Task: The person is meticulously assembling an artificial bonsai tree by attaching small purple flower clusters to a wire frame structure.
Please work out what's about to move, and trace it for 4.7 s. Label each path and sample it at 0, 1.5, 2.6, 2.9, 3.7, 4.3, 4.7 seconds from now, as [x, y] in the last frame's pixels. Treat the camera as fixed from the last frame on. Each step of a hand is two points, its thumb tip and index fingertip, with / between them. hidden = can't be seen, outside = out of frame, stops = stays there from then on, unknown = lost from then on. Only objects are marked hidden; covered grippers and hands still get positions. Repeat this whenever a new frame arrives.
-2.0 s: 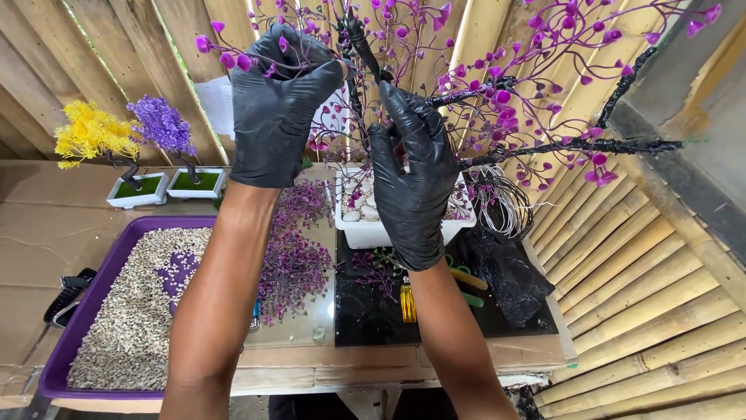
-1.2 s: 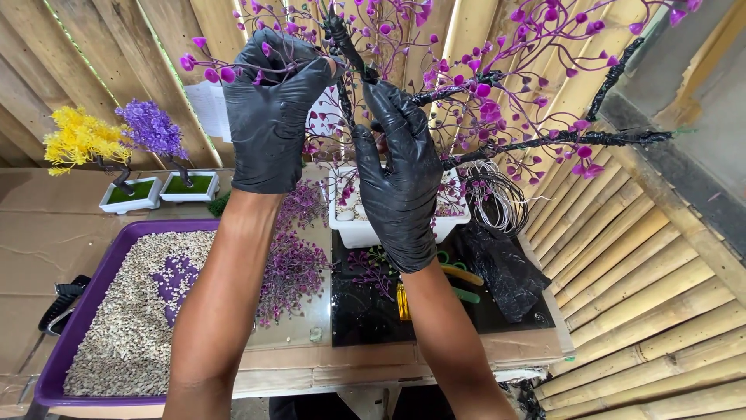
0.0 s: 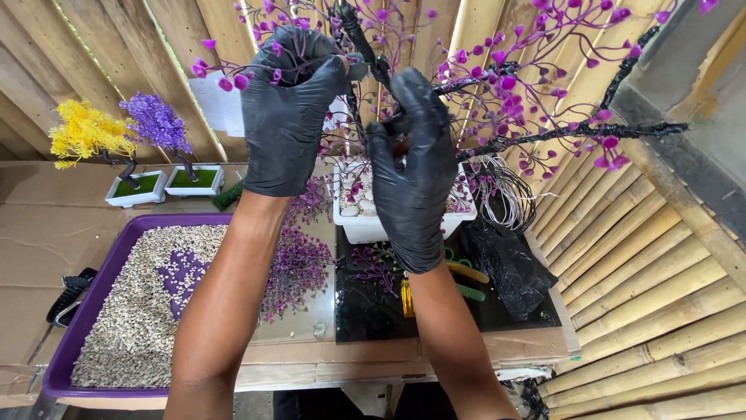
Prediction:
purple flower sprig: [259, 66] [301, 113] [301, 122] [298, 122] [301, 119] [309, 130] [308, 131]
left hand: [338, 56]/[333, 51] [354, 107]/[349, 88] [372, 102]/[352, 91] [368, 99]/[349, 90] [385, 93]/[362, 94] [382, 100]/[368, 96] [380, 105]/[372, 99]
right hand: [381, 118]/[396, 82] [387, 130]/[402, 92] [383, 126]/[399, 89] [383, 128]/[399, 91] [386, 126]/[398, 90] [383, 123]/[394, 94] [384, 127]/[391, 99]

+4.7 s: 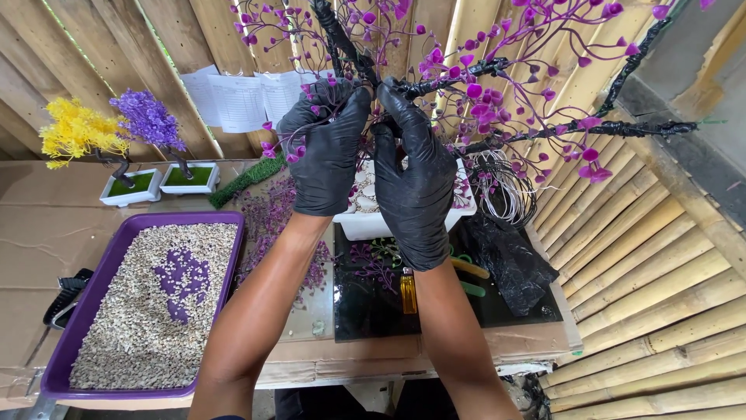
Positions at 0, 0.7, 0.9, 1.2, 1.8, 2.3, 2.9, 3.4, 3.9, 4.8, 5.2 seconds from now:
purple flower sprig: [301, 126] [304, 124] [302, 119] [318, 136] stops
left hand: [373, 98]/[364, 92] [368, 96]/[366, 95] [358, 98]/[352, 92] [297, 138]/[273, 91] [305, 151]/[284, 97] [335, 101]/[340, 42] [313, 88]/[331, 44] [270, 74]/[288, 28] [285, 63]/[281, 35] [288, 42]/[293, 33] [274, 62]/[273, 58]
right hand: [376, 121]/[382, 92] [388, 127]/[385, 97] [382, 131]/[388, 97] [378, 185]/[380, 150] [396, 146]/[390, 124] [377, 156]/[357, 124] [364, 168]/[339, 141] [356, 163]/[339, 137] [352, 137]/[339, 104] [356, 127]/[342, 96] [373, 128]/[355, 97]

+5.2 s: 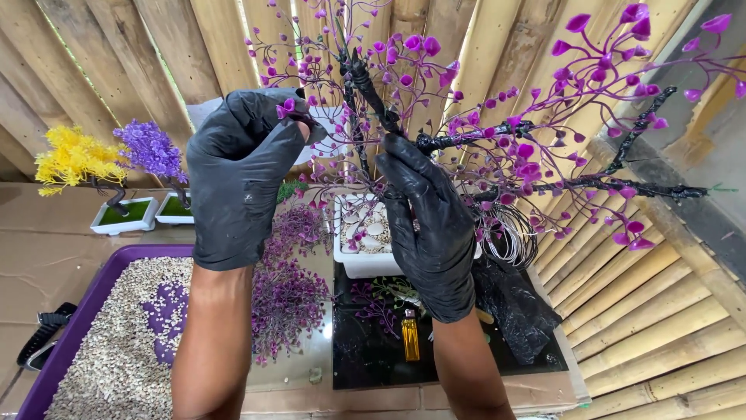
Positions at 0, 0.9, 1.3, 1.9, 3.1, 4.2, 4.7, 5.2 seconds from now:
left hand: [301, 120]/[301, 118] [307, 137]/[281, 95] [282, 165]/[260, 127] [263, 164]/[259, 138] [287, 154]/[303, 138] [372, 142]/[366, 154] [372, 134]/[382, 131] [319, 119]/[347, 114]
right hand: [397, 188]/[381, 158] [408, 201]/[393, 175] [416, 204]/[402, 182] [381, 202]/[371, 166] [378, 182]/[381, 144] [391, 207]/[388, 184] [380, 208]/[376, 167] [388, 216]/[381, 177]

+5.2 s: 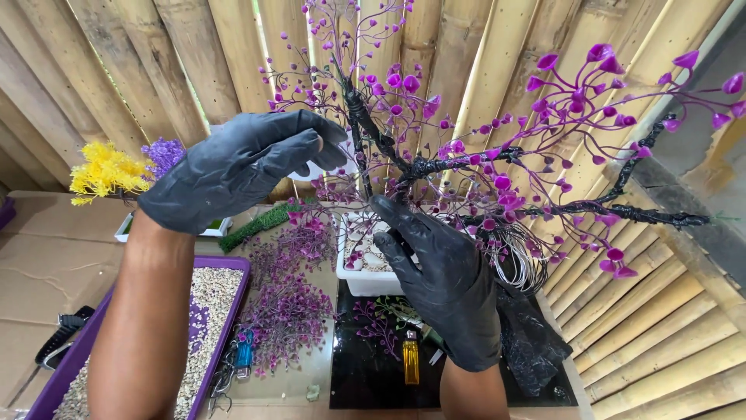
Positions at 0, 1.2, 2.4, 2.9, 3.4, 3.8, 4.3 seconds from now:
purple flower sprig: hidden hidden hidden [297, 319] [291, 322] [284, 325] [284, 332]
left hand: [312, 145]/[343, 140] [289, 358]/[284, 328] [273, 358]/[253, 333] [267, 322]/[266, 318] [286, 323]/[277, 316] [296, 350]/[289, 330] [322, 365]/[298, 348]
right hand: [380, 237]/[374, 200] [314, 319]/[300, 318] [324, 314]/[322, 301] [330, 307]/[327, 298] [307, 338]/[304, 319] [295, 356]/[293, 349] [309, 354]/[303, 349]

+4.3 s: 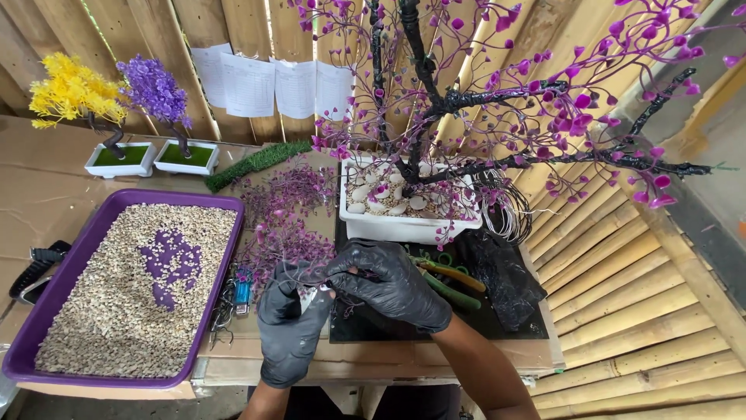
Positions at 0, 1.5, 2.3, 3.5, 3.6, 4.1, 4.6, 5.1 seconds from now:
purple flower sprig: [297, 259] [345, 6] [347, 10] [349, 6] [348, 5] [353, 5] [360, 10] [365, 11]
left hand: [328, 294]/[305, 278] [372, 40]/[365, 45] [376, 43]/[373, 50] [377, 42]/[371, 53] [380, 41]/[374, 51] [388, 36]/[384, 57] [395, 42]/[395, 58] [393, 45]/[388, 68]
right hand: [332, 274]/[324, 271] [411, 157]/[409, 145] [409, 160]/[406, 149] [411, 151]/[417, 128] [416, 142]/[427, 110] [417, 125]/[432, 83] [423, 128]/[431, 85] [415, 124]/[424, 76]

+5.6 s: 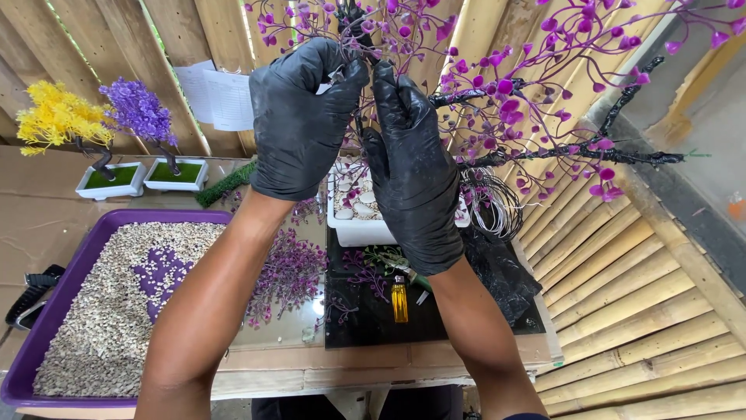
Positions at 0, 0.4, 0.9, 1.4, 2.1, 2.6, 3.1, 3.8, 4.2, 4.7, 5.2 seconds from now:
purple flower sprig: [317, 28] [315, 28] [305, 25] [300, 26] [300, 27] [300, 27] [297, 26] [289, 28] stops
left hand: [361, 59]/[353, 80] [360, 57]/[356, 70] [329, 57]/[325, 68] [310, 63]/[310, 60] [224, 66]/[229, 57] unknown
right hand: [372, 129]/[382, 79] [369, 129]/[383, 79] [374, 132]/[386, 84] [373, 133]/[389, 81] [375, 142]/[394, 92] [377, 144]/[387, 95] [376, 142]/[383, 95] [369, 120]/[365, 79] [369, 114]/[367, 55] [381, 141]/[411, 95] [375, 241]/[376, 205]

